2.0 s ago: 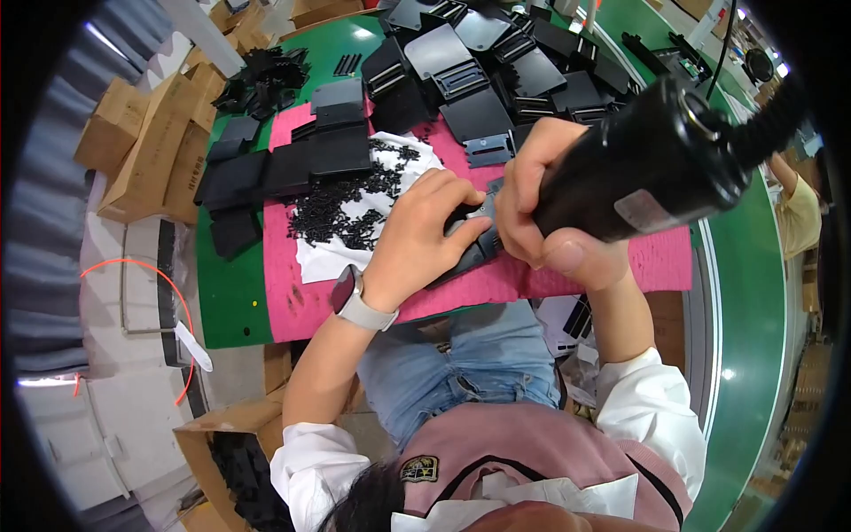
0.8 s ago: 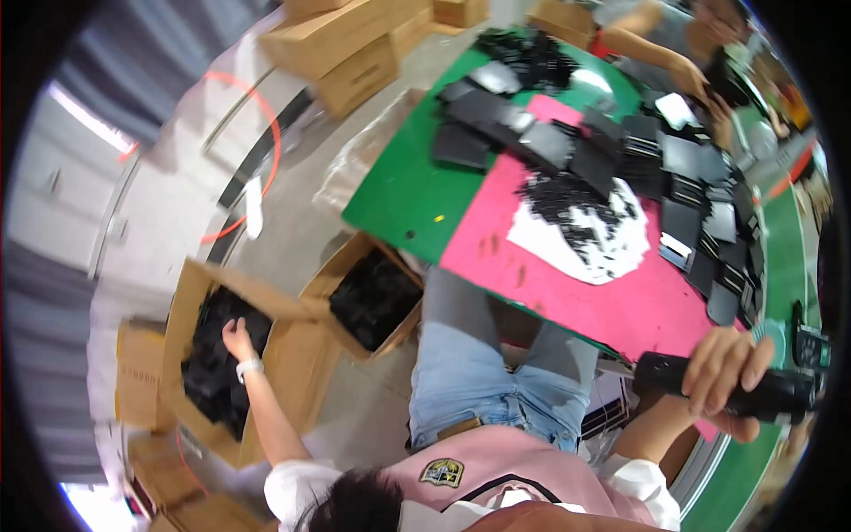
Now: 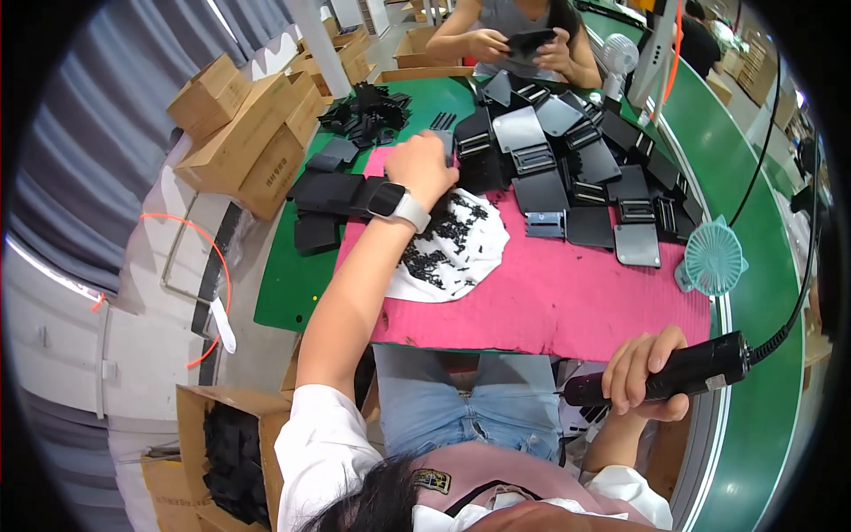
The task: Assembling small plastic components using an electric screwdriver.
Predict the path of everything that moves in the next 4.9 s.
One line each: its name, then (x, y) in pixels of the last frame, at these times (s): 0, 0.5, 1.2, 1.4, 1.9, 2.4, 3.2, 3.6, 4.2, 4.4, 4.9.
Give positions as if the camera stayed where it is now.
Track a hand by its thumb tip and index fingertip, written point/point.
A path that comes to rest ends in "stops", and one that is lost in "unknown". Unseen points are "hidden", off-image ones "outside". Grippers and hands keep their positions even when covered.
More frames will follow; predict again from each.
black electric screwdriver: (665, 374) (664, 388) (650, 368) (657, 348) (667, 262) (650, 271) (628, 197) (603, 179) (617, 198) (653, 212) (647, 236)
black plastic folding stand: (428, 170) (540, 287) stops
left hand: (453, 170)/(426, 151) (516, 313)/(534, 278) (453, 228)/(449, 222) (453, 216)/(449, 212) (508, 272)/(512, 261) (503, 275)/(515, 270) (518, 265)/(518, 249) (518, 266)/(515, 255) (517, 264)/(519, 255) (521, 258)/(518, 251) (517, 257)/(516, 258)
right hand: (678, 414)/(662, 359) (675, 446)/(660, 393) (665, 435)/(636, 376) (674, 422)/(648, 348) (743, 313)/(704, 208) (720, 322)/(684, 225) (595, 199)/(580, 170) (539, 209)/(546, 188) (559, 230)/(560, 187) (712, 221)/(649, 164) (732, 259)/(672, 179)

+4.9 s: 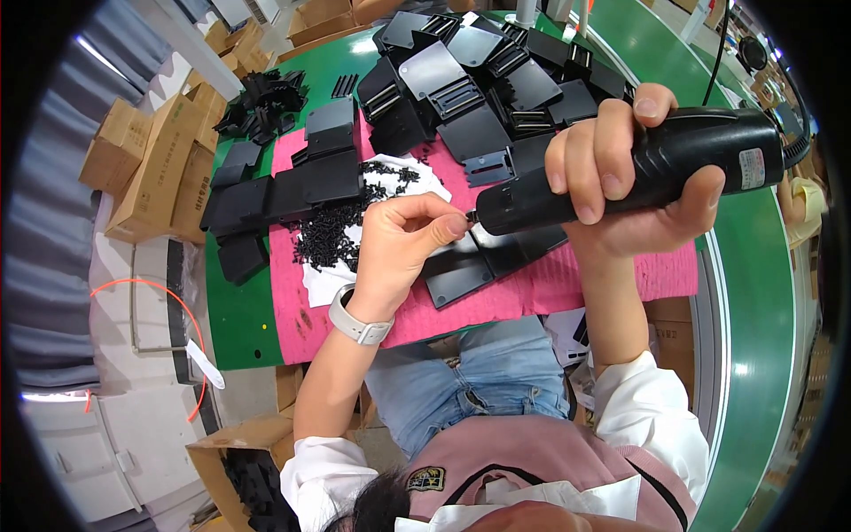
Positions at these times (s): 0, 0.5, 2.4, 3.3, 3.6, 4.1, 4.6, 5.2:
black electric screwdriver: (632, 170) (647, 170) (585, 315) (655, 292) (661, 292) (668, 324) (665, 314) (675, 273)
black plastic folding stand: (495, 255) (499, 246) (267, 489) hidden hidden hidden hidden hidden
black plastic folding stand: (266, 198) (266, 198) (266, 198) (272, 196) (218, 239) (495, 256) stops
left hand: (465, 219)/(465, 219) (490, 232)/(475, 210) (284, 475)/(282, 477) (248, 225)/(245, 172) (226, 279)/(189, 251) (471, 265)/(463, 241) (419, 222)/(414, 211) (424, 219)/(421, 218)
right hand: (741, 189)/(655, 94) (667, 190)/(581, 138) (640, 347)/(609, 282) (712, 286)/(672, 265) (713, 309)/(672, 289) (704, 360)/(673, 342) (703, 355)/(671, 333) (728, 340)/(692, 285)

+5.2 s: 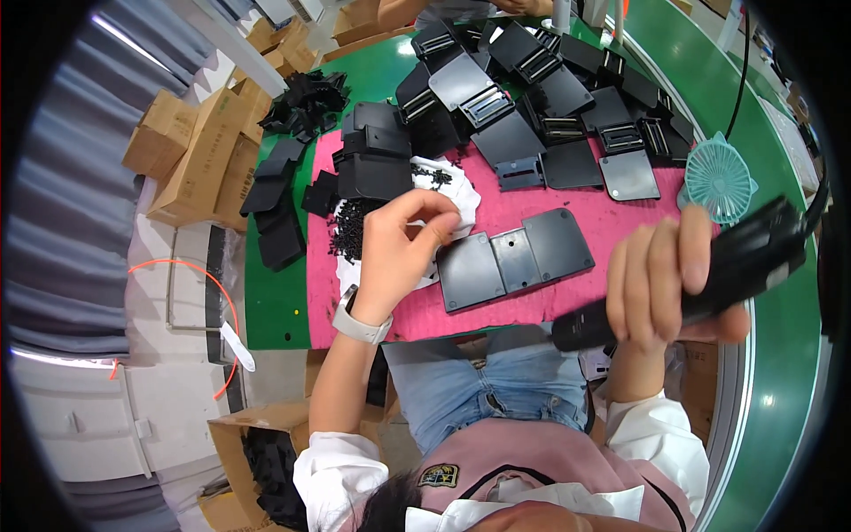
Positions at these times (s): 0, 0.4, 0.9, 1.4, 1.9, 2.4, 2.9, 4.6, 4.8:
black electric screwdriver: (685, 286) (666, 224) (643, 193) (598, 126) (564, 111) (673, 153) (647, 158) (654, 205) (643, 238)
black plastic folding stand: (515, 259) (515, 259) (515, 259) (514, 266) (510, 266) (512, 258) (512, 258) (499, 262) (497, 263)
left hand: (453, 220)/(450, 219) (492, 259)/(491, 251) (498, 274)/(497, 261) (501, 235)/(490, 221) (499, 234)/(477, 227) (445, 186)/(438, 175) (442, 180)/(435, 179) (519, 262)/(513, 226) (518, 263)/(510, 231)
right hand: (738, 363)/(699, 298) (763, 262)/(699, 144) (745, 195)/(639, 109) (509, 186)/(511, 141) (484, 207)/(492, 161) (733, 193)/(637, 122) (684, 186)/(599, 139) (687, 240)/(592, 162) (575, 321)/(551, 215)

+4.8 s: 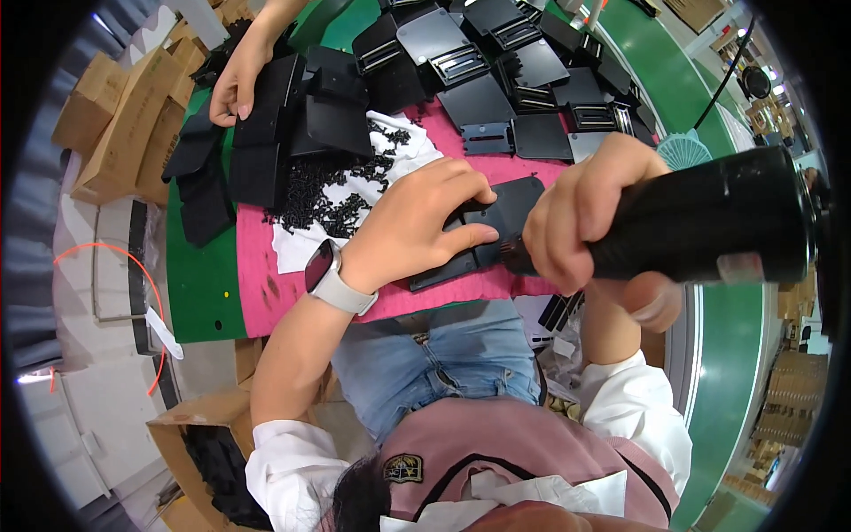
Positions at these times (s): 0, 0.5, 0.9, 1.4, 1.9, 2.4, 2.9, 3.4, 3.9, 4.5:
black electric screwdriver: (665, 223) (657, 220) (657, 225) (606, 163) (626, 185) (626, 185) (626, 185) (623, 179) (608, 163) (667, 168)
black plastic folding stand: (481, 234) (477, 239) (478, 234) (485, 246) (386, 321) (224, 373) (205, 459) hidden hidden hidden
black plastic folding stand: (266, 129) (266, 129) (266, 129) (266, 129) (266, 129) (266, 129) (266, 129) (217, 218) (481, 255) (499, 244)
left hand: (487, 234)/(481, 200) (489, 235)/(479, 202) (492, 229)/(482, 196) (492, 233)/(468, 189) (425, 277)/(353, 218) (215, 359)/(220, 357) (186, 476)/(186, 468) (278, 215)/(240, 179) (467, 284)/(463, 228) (362, 205)/(352, 199)
right hand: (634, 307)/(588, 187) (643, 336)/(590, 209) (606, 351)/(566, 227) (593, 154)/(611, 114) (467, 314)/(477, 266) (394, 361)/(356, 295) (388, 362)/(370, 342) (637, 158)/(665, 146) (597, 136)/(624, 127) (650, 202)/(657, 153)

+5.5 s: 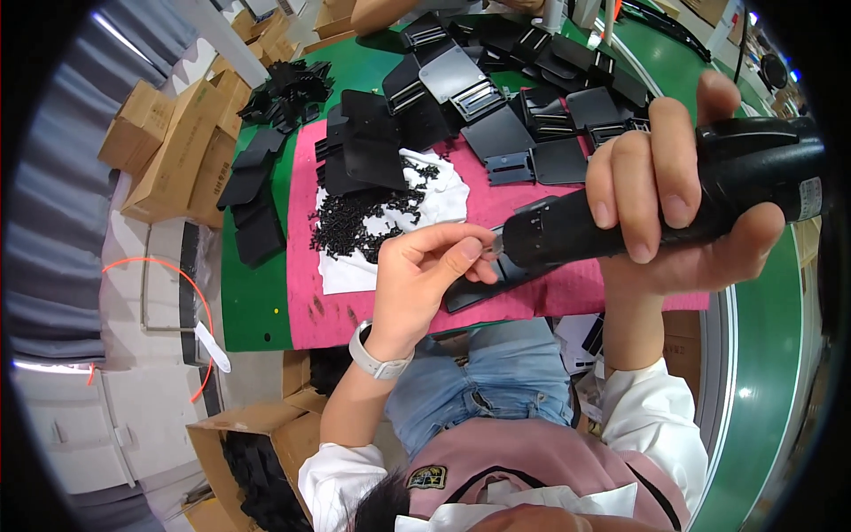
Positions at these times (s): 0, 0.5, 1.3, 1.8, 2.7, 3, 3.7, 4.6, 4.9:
black electric screwdriver: (665, 199) (656, 194) (643, 150) (603, 119) (596, 131) (656, 186) (644, 179) (653, 278) (658, 285)
small black screw: hidden hidden hidden hidden hidden hidden hidden (496, 312) (512, 322)
left hand: (478, 242)/(489, 236) (476, 254)/(484, 245) (488, 219)/(472, 197) (492, 227)/(470, 220) (494, 224)/(465, 222) (445, 227)/(430, 219) (395, 225)/(384, 226) (486, 321)/(479, 310) (502, 328)/(492, 316)
right hand: (776, 228)/(662, 39) (757, 205)/(674, 81) (634, 162)/(580, 90) (517, 174)/(514, 123) (538, 189)/(525, 125) (711, 250)/(650, 134) (670, 223)/(612, 141) (741, 289)/(712, 200) (741, 300)/(701, 206)

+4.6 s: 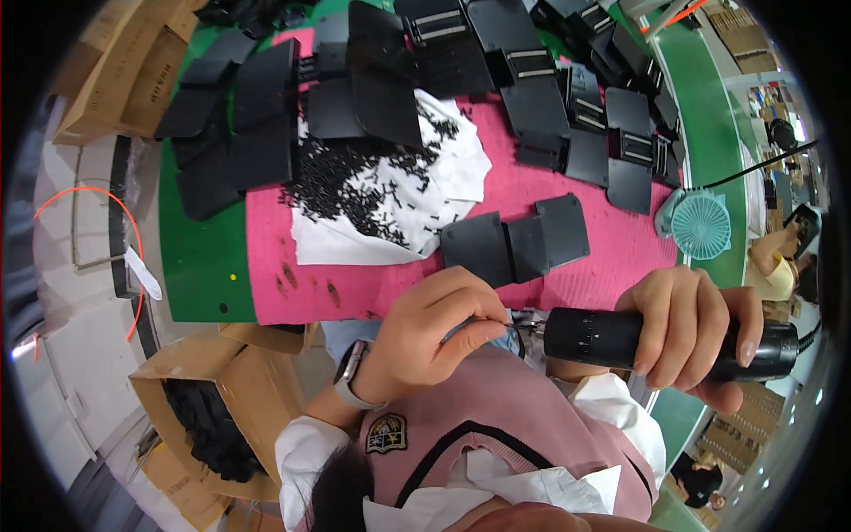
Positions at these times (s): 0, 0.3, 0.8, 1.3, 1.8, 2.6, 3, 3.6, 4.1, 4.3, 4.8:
black electric screwdriver: (665, 343) (666, 350) (669, 354) (672, 357) (658, 374) (648, 359) (705, 231) (641, 190) stops
black plastic folding stand: (519, 245) (519, 245) (519, 245) (519, 245) (527, 247) (519, 246) (528, 255) (505, 362) (433, 338) (330, 359) (208, 437)
small black screw: (512, 323) (523, 333) (523, 335) (540, 325) (542, 278) hidden hidden hidden hidden hidden hidden
left hand: (498, 329)/(494, 318) (510, 335)/(504, 323) (513, 339)/(507, 323) (531, 347)/(529, 300) (505, 284)/(502, 241) (501, 288)/(497, 246) (502, 290)/(506, 266) (476, 352)/(491, 355) (426, 333)/(417, 295) (307, 343)/(291, 314) (204, 467)/(204, 461)

